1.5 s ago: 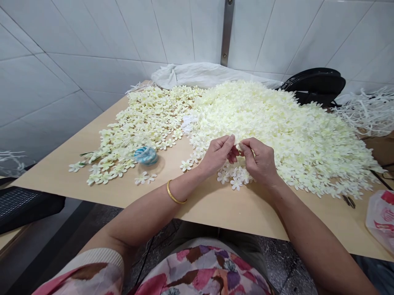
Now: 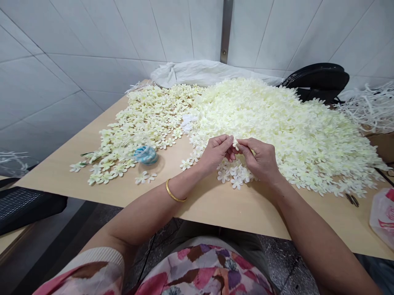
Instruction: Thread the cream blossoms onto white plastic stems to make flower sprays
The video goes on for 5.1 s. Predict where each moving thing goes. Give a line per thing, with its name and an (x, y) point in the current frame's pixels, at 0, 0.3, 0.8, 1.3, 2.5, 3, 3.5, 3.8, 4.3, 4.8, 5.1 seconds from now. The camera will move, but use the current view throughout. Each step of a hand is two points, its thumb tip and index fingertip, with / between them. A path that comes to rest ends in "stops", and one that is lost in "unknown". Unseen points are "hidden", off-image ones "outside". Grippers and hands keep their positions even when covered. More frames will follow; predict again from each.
white stem with cream blossoms: (235, 148) (237, 149) (238, 150) (239, 150) (240, 134) (240, 133) (238, 137) (237, 136) (235, 139) (242, 140) (240, 144)
left hand: (239, 136)/(235, 148) (240, 137)/(237, 149) (241, 137)/(237, 148) (240, 149)/(237, 148) (244, 128)/(236, 132) (237, 131)/(235, 125) (241, 128)/(235, 134) (240, 128)/(234, 137) (238, 138)/(235, 128) (242, 144)/(242, 132) (241, 143)/(240, 133)
right hand: (240, 146)/(234, 148) (243, 145)/(236, 150) (243, 145)/(238, 150) (244, 144)/(240, 150) (271, 116)/(269, 123) (253, 129)/(250, 139) (245, 130)/(245, 141) (252, 125)/(253, 138) (257, 131)/(251, 130) (247, 139)/(244, 130) (244, 144)/(238, 146)

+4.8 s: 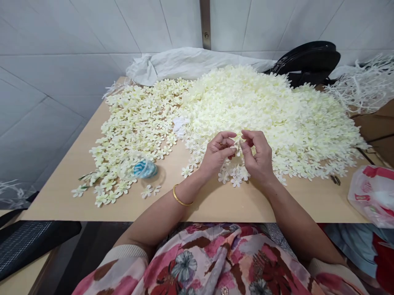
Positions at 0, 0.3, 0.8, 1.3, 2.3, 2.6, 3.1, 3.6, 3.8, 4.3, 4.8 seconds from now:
cream blossom: hidden hidden hidden hidden hidden hidden hidden hidden hidden (242, 145) (268, 133)
left hand: (238, 149)/(237, 136) (237, 148)/(235, 137) (235, 146)/(232, 137) (235, 149)/(233, 136) (237, 146)/(230, 149) (237, 141)/(230, 146) (237, 143)/(233, 152) (243, 148)/(237, 151) (244, 150)/(237, 150) (242, 149)/(236, 151) (237, 146)/(231, 147)
right hand: (242, 144)/(239, 135) (239, 149)/(235, 150) (241, 147)/(236, 150) (238, 149)/(231, 149) (238, 153)/(231, 148) (242, 147)/(236, 148) (240, 149)/(232, 147) (244, 149)/(234, 147) (244, 148)/(236, 147) (245, 143)/(243, 149) (265, 132)/(267, 136)

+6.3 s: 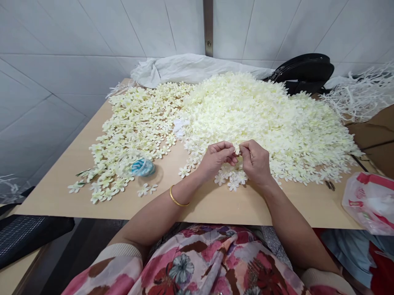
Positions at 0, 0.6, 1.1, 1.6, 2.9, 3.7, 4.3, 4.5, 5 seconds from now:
white stem with cream blossoms: (237, 152) (237, 151) (237, 148) (234, 151) (239, 153) (231, 151) (234, 152) (228, 147) (229, 150)
left hand: (239, 149)/(235, 151) (238, 148)/(235, 150) (236, 147)/(231, 149) (236, 147)/(231, 150) (240, 151)/(236, 152) (232, 147)/(226, 149) (235, 146)/(226, 150) (233, 144)/(224, 147) (233, 146)/(227, 142)
right hand: (243, 148)/(240, 154) (242, 149)/(237, 153) (251, 141)/(251, 145) (268, 135)/(266, 135) (244, 149)/(239, 155) (250, 141)/(246, 146) (240, 150)/(237, 152) (249, 142)/(248, 145) (244, 145)/(244, 149)

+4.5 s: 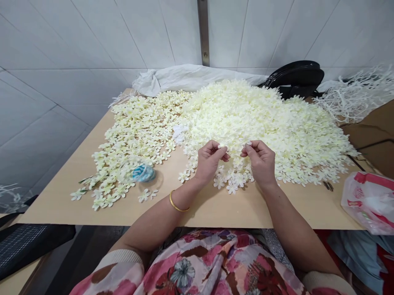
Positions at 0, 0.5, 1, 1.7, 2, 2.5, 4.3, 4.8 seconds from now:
white stem with cream blossoms: (225, 151) (226, 154) (232, 154) (227, 158) (223, 153) (229, 160) (229, 195) (221, 185)
left hand: (230, 148)/(221, 151) (230, 150)/(224, 146) (237, 154)/(231, 159) (233, 144)/(231, 151) (216, 130)/(225, 141) (230, 143)/(228, 141) unknown
right hand: (246, 145)/(245, 148) (241, 148)/(241, 153) (236, 152)/(236, 155) (254, 143)/(249, 143) (239, 152)/(235, 147) (238, 153)/(235, 157) (235, 201)/(232, 196) (225, 187)/(222, 187)

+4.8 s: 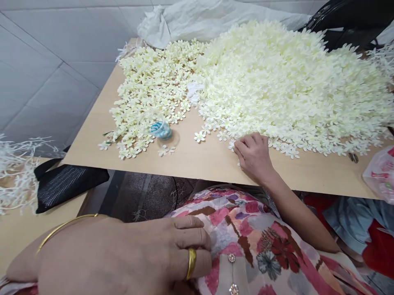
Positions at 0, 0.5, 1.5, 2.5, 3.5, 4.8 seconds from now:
white stem with cream blossoms: (235, 147) (242, 153) (235, 150) (237, 141) (247, 153) (248, 106)
right hand: (239, 149)/(235, 149) (243, 139)/(239, 141) (239, 148)/(235, 150) (263, 143)/(259, 146) (254, 160)/(250, 155) (255, 97)/(253, 99)

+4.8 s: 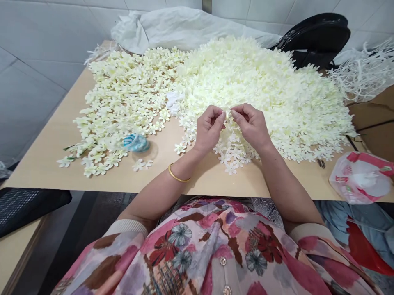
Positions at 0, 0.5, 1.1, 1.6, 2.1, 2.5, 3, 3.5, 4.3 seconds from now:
white stem with cream blossoms: (227, 120) (223, 123) (221, 119) (222, 120) (225, 121) (225, 121) (229, 120) (231, 124) (231, 129)
cream blossom: hidden (250, 144) (256, 110) hidden hidden hidden hidden hidden hidden
cream blossom: hidden hidden hidden hidden hidden (259, 102) (231, 115) (231, 119) (231, 124)
left hand: (227, 112)/(222, 119) (226, 113)/(221, 120) (223, 112)/(219, 119) (221, 114)/(219, 120) (224, 116)/(222, 122) (224, 116)/(222, 123) (230, 117)/(226, 124) (234, 120)/(230, 127) (234, 119)/(232, 124)
right hand: (232, 111)/(231, 114) (251, 147)/(250, 140) (254, 110)/(249, 108) (246, 117)/(246, 113) (245, 115)/(246, 111) (261, 106)/(258, 109) (235, 119)/(231, 111) (238, 120)/(232, 117) (235, 125)/(227, 124)

